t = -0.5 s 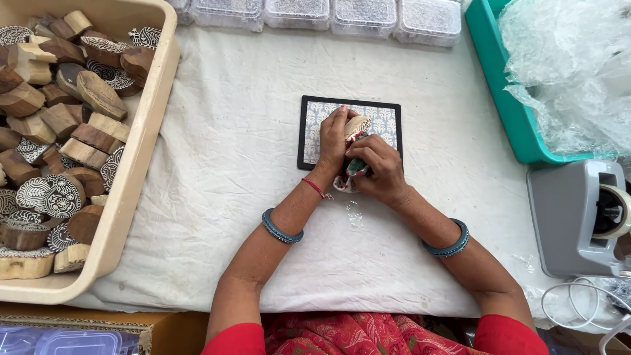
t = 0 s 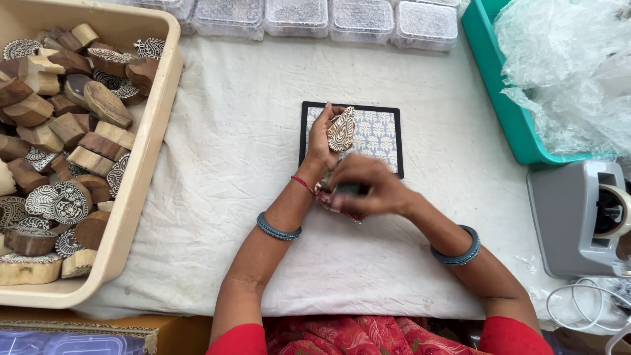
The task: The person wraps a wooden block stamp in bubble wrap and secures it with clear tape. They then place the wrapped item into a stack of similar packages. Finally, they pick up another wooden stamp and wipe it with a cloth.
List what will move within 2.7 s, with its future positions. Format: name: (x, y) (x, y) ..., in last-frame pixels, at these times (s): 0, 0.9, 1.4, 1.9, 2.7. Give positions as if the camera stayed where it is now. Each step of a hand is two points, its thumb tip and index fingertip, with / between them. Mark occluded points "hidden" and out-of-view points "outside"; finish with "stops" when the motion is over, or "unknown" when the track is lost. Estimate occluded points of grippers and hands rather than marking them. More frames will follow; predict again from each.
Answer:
carved wooden block stamp: (341, 130) (406, 129) (467, 137) (461, 145) (461, 145)
red and green cloth: (341, 196) (354, 204) (354, 204) (354, 204) (335, 202)
left hand: (326, 103)/(343, 110) (358, 116)/(365, 113) (359, 117)/(366, 116) (355, 116)/(362, 115) (206, 61)/(212, 61)
right hand: (340, 196)/(336, 182) (399, 147)/(413, 97) (456, 155)/(465, 116) (382, 205)/(381, 158) (349, 216)/(333, 190)

